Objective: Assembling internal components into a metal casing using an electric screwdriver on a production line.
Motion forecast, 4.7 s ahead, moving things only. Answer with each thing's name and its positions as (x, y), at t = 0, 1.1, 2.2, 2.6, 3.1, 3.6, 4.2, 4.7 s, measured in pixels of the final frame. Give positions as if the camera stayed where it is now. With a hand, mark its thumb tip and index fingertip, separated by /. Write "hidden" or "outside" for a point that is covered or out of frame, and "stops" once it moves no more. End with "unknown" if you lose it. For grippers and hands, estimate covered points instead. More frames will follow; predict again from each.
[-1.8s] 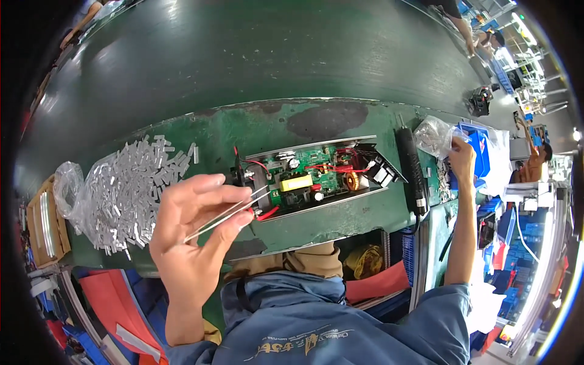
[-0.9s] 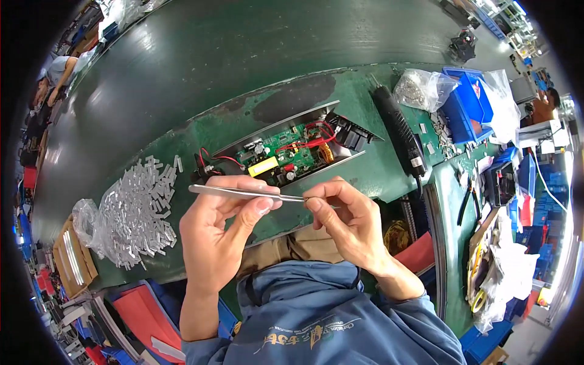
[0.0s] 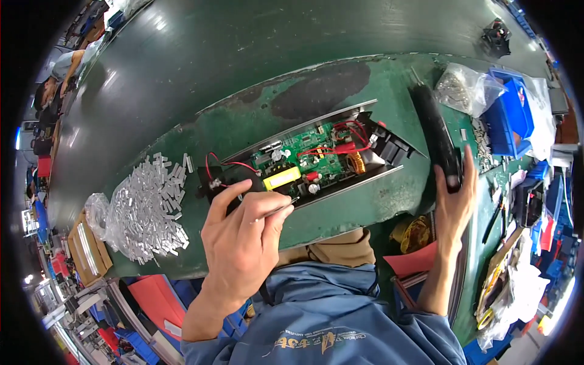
metal tweezers: (272, 211) (270, 221) (268, 222) (267, 223) (268, 226) (265, 225) (271, 222) (272, 222)
black electric screwdriver: (436, 135) (329, 269) stops
left hand: (282, 210)/(280, 205) (278, 211)/(276, 202) (278, 216)/(277, 204) (278, 217)/(277, 206) (275, 217)/(278, 210) (274, 218)/(274, 207) (273, 222)/(280, 206) (271, 224)/(280, 204)
right hand: (438, 174)/(461, 151) (349, 287)/(336, 273) (353, 282)/(322, 283) (354, 281)/(323, 285) (348, 285)/(323, 286) (352, 283)/(322, 287) stops

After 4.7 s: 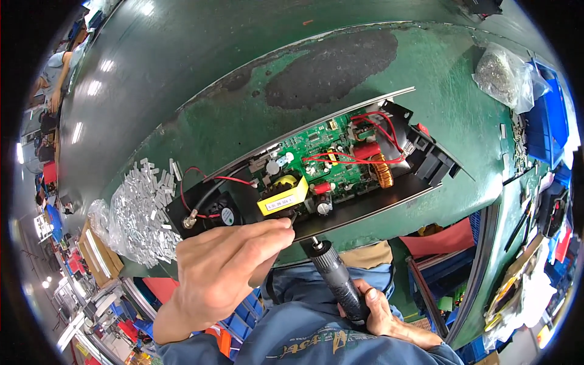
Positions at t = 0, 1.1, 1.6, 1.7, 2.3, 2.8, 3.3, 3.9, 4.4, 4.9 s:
metal tweezers: (275, 250) (212, 323) (308, 249) (304, 260) (278, 205) (113, 24) outside outside (264, 35) (263, 156)
black electric screwdriver: (340, 281) (340, 279) (341, 279) (338, 281) (361, 272) (352, 285) (358, 270) (379, 269) (470, 226) (471, 151)
metal casing with circuit board: (322, 164) (322, 164) (319, 166) (317, 166) (314, 128) (165, 3) (104, 62) stops
metal casing with circuit board: (480, 5) (480, 5) (480, 5) (480, 5) (480, 5) (480, 5) (480, 5) outside (321, 69) (311, 187)
left hand: (274, 247)/(283, 231) (266, 276)/(259, 257) (287, 250)/(296, 225) (284, 249)/(291, 226) (262, 198)/(250, 187) (117, 26)/(117, 26) outside outside (250, 46)/(251, 37) (242, 162)/(256, 137)
right hand: (369, 291)/(335, 289) (371, 293)/(335, 288) (368, 290)/(337, 286) (363, 290)/(335, 284) (377, 280)/(363, 267) (364, 296)/(357, 275) (374, 280)/(369, 263) (388, 281)/(382, 263) (468, 243)/(444, 227) (433, 206)/(452, 174)

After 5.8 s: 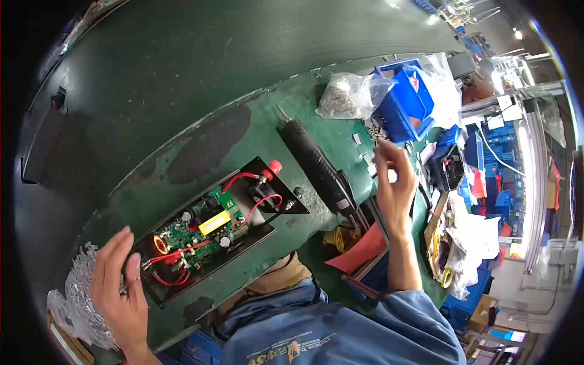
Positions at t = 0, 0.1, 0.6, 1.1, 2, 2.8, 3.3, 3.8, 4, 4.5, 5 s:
metal tweezers: (123, 285) (115, 299) (113, 294) (129, 293) (185, 285) (220, 259) (220, 273) (212, 272) (213, 271) (215, 272) (256, 271)
black electric screwdriver: (318, 169) (318, 169) (318, 169) (318, 169) (318, 169) (321, 165) (324, 251) (282, 293) (280, 291) (280, 292) (288, 293)
metal casing with circuit board: (210, 235) (210, 235) (218, 219) (209, 228) stops
left hand: (129, 257)/(125, 240) (115, 277)/(110, 262) (118, 294)/(107, 290) (121, 307)/(113, 303) (192, 291)/(186, 275) (216, 269)/(208, 265) (221, 264)/(218, 255) (220, 263)/(214, 253) (220, 262)/(215, 253) (219, 263)/(217, 257) (253, 261)/(240, 254)
right hand: (374, 159)/(375, 146) (380, 143)/(380, 132) (305, 198)/(317, 170) (290, 243)/(290, 222) (257, 266)/(250, 260) (338, 191)/(353, 167) (318, 293)/(321, 274) (305, 309)/(291, 297) (307, 306)/(289, 298) (309, 299)/(285, 305) (299, 315)/(290, 303)

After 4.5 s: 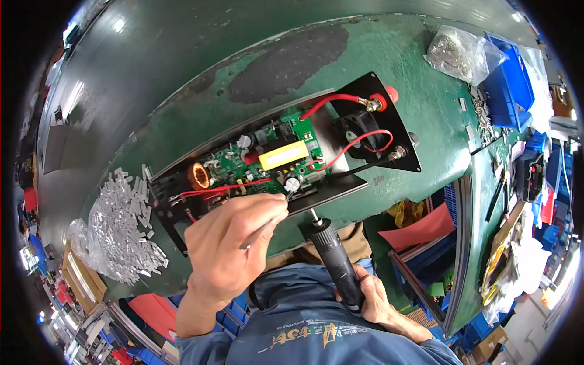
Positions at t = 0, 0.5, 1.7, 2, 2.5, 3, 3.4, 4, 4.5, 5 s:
metal tweezers: (266, 224) (324, 235) (272, 216) (270, 222) (285, 239) hidden hidden hidden (222, 77) (223, 216)
black electric screwdriver: (337, 262) (343, 267) (340, 264) (339, 264) (338, 264) (337, 263) (337, 264) (392, 256) (435, 134) (433, 115)
metal casing with circuit board: (274, 166) (274, 166) (266, 168) (267, 171) (273, 173) (272, 171) (273, 171) (281, 162) (272, 143) (278, 180)
left hand: (275, 213)/(274, 204) (322, 220)/(309, 207) (277, 187)/(271, 157) (277, 194)/(265, 180) (275, 224)/(279, 199) (270, 214)/(279, 195) (273, 214)/(279, 195) (270, 149)/(263, 132) (217, 94)/(205, 96) (226, 225)/(211, 205)
right hand: (366, 278)/(333, 274) (347, 292)/(340, 274) (338, 298)/(334, 277) (337, 298)/(332, 277) (336, 300)/(332, 277) (339, 297)/(332, 281) (360, 280)/(331, 272) (412, 270)/(374, 257) (441, 179)/(456, 153) (357, 232)/(332, 217)

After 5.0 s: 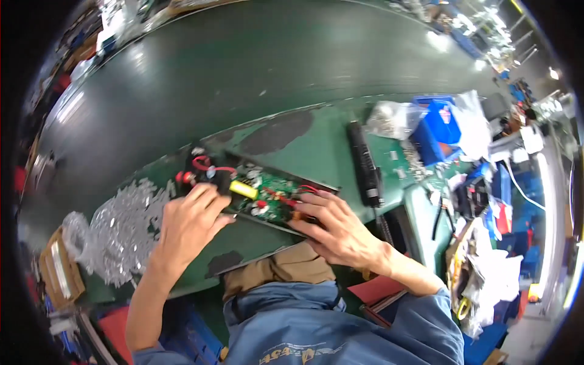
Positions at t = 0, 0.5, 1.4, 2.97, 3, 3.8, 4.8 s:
metal tweezers: (228, 215) (252, 232) (183, 240) (214, 218) (216, 219) stops
metal casing with circuit board: (265, 196) (263, 183) stops
left hand: (227, 224)/(223, 205) (249, 228)/(236, 230) (159, 234)/(200, 222) (222, 219)/(217, 211) (223, 220)/(217, 211) (227, 219)/(219, 213) (232, 222)/(224, 213)
right hand: (315, 238)/(296, 218) (410, 119)/(408, 117) (382, 156)/(379, 153) (263, 228)/(261, 221) (263, 228)/(262, 222) (266, 230)/(259, 223) (266, 234)/(264, 225)

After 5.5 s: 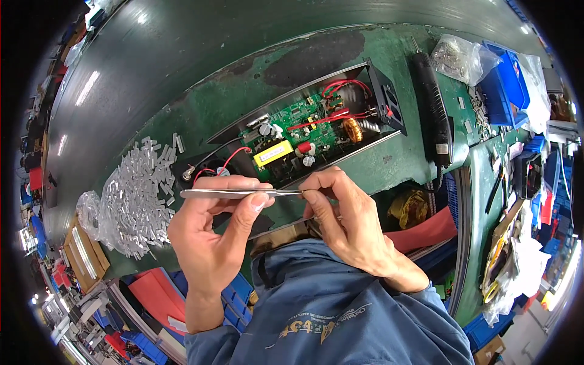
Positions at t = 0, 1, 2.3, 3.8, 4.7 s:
metal tweezers: (240, 193) (241, 193) (253, 192) (263, 195) (288, 213)
black electric screwdriver: (433, 108) (433, 108) (333, 241) (326, 246) (327, 245)
left hand: (256, 196)/(246, 179) (257, 194)/(245, 178) (267, 186)/(263, 176) (274, 190)/(267, 181) (266, 212)/(275, 187)
right hand: (307, 201)/(307, 187) (308, 196)/(307, 186) (338, 278)/(346, 251) (355, 264)/(325, 263) (359, 260)/(325, 264)

